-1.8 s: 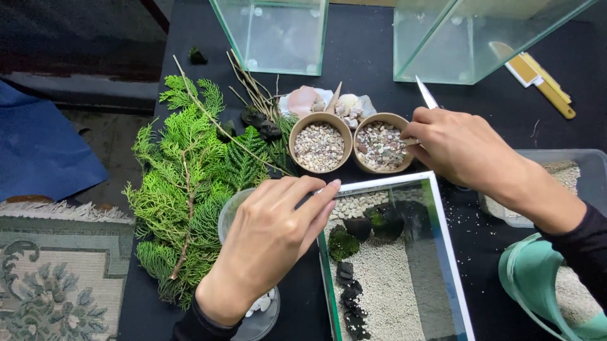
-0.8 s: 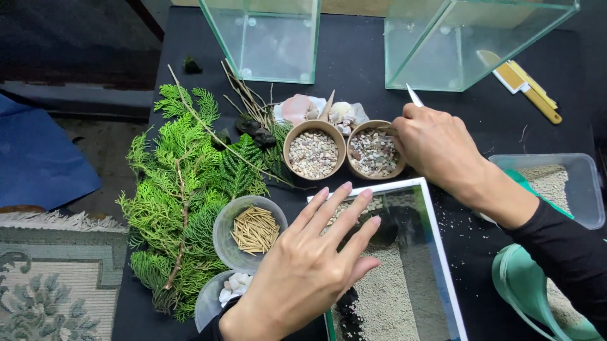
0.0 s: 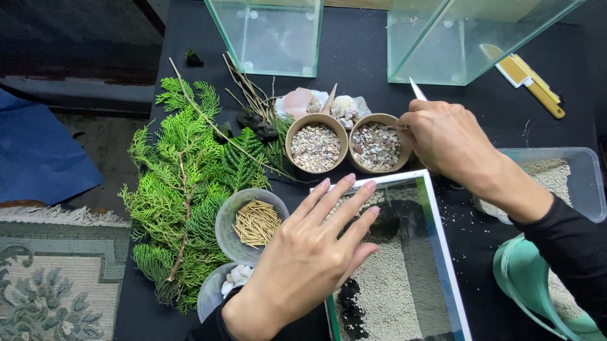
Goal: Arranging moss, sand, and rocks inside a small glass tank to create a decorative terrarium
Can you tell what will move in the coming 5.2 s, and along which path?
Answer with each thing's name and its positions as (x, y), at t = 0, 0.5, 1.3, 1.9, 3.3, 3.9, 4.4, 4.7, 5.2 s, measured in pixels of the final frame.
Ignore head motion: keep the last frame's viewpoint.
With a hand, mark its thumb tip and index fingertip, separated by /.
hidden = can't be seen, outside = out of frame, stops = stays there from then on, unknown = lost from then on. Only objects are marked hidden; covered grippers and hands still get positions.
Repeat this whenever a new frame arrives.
small glass terrarium tank with white rim: (391, 260) (391, 260) (391, 260) (391, 260) (404, 273) (415, 265) (416, 259) stops
metal tweezers: (394, 129) hidden hidden hidden (410, 215) (391, 205) (333, 122) hidden hidden
left hand: (378, 249)/(376, 209) (338, 210)/(342, 179) (332, 211)/(341, 180) (338, 212)/(342, 181) (339, 216)/(320, 180) (345, 220)/(324, 208) (342, 222)/(329, 196) stops
right hand: (401, 131)/(406, 132) (449, 214)/(424, 195) (364, 223)/(357, 220) (452, 242)/(425, 205) (433, 227)/(386, 200) (419, 210)/(351, 182) (353, 127)/(357, 131) (343, 106)/(347, 115) (341, 109)/(348, 125)

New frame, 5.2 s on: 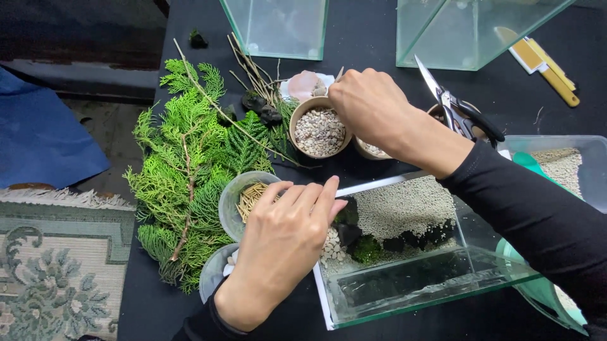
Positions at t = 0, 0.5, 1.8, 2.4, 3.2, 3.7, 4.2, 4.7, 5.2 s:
metal tweezers: hidden hidden hidden hidden (325, 108) (319, 108) (324, 105) (381, 250) (382, 202)
left hand: (343, 201)/(336, 178) (343, 200)/(335, 179) (341, 198)/(333, 180) (341, 197)/(333, 179) (343, 197)/(334, 185) (342, 195)/(332, 188) stops
right hand: (348, 92)/(355, 109) (342, 93)/(351, 109) (372, 245)/(379, 247) (368, 245)/(375, 247) (326, 112)/(345, 101) (331, 102)/(343, 103) (329, 109)/(330, 102) (401, 266)/(394, 255) (364, 250)/(365, 252)

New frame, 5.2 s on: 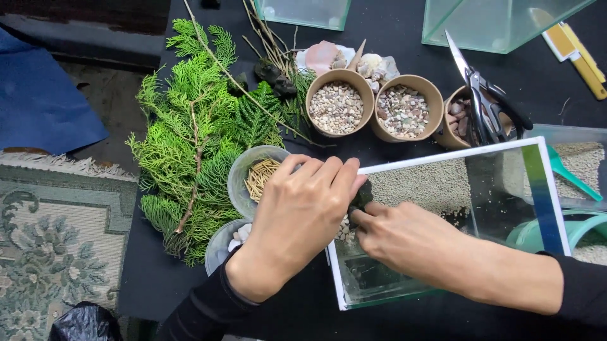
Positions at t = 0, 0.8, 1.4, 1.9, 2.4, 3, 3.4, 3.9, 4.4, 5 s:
metal tweezers: (408, 187) (415, 106) (338, 92) (338, 91) (411, 98) hidden hidden hidden hidden hidden
right hand: (376, 236)/(377, 238) (425, 137)/(419, 109) (353, 88)/(357, 91) (354, 84)/(355, 90) (390, 112)/(390, 97) (394, 242)/(389, 235) (374, 238)/(375, 238) (381, 236)/(380, 232) (363, 238)/(370, 243) (366, 237)/(369, 240)

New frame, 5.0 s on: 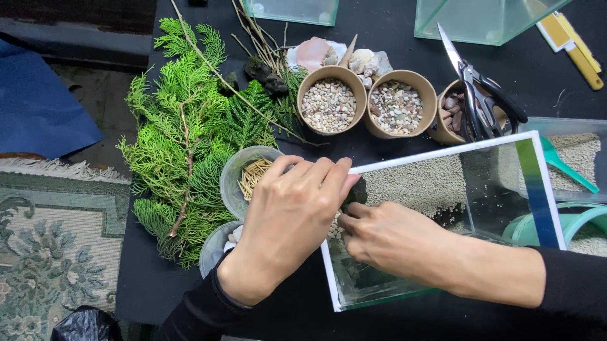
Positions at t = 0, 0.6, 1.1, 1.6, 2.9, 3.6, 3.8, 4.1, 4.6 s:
metal tweezers: hidden hidden (437, 116) hidden (373, 73) hidden hidden hidden hidden
right hand: (363, 235)/(365, 238) (365, 232)/(367, 235) (425, 129)/(412, 101) (355, 70)/(365, 72) (368, 82)/(366, 78) (379, 235)/(370, 231) (363, 231)/(358, 229) stops

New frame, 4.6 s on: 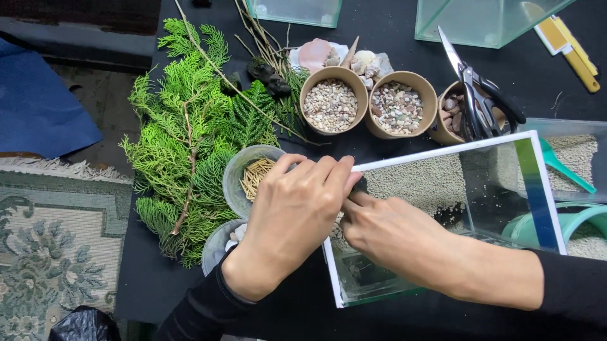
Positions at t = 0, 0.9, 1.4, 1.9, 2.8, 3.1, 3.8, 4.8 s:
right hand: (365, 229)/(360, 228) (364, 226)/(361, 234) (363, 227)/(359, 236) (396, 212)/(392, 208) (356, 77)/(360, 76) (347, 71)/(348, 79) (368, 87)/(362, 74) (377, 210)/(361, 202)

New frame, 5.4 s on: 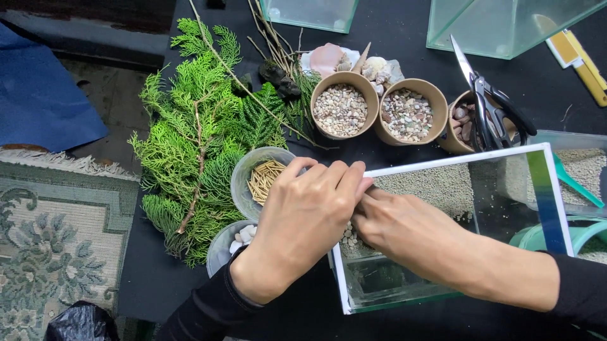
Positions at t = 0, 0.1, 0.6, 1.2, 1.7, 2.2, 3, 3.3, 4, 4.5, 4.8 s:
right hand: (387, 221)/(365, 208) (390, 220)/(370, 215) (374, 223)/(369, 224) (378, 222)/(373, 226) (375, 222)/(373, 229) (377, 227)/(371, 232) (375, 227)/(367, 232) (372, 227)/(368, 231) (373, 232)/(370, 239) (390, 234)/(364, 235) (458, 204)/(425, 184)

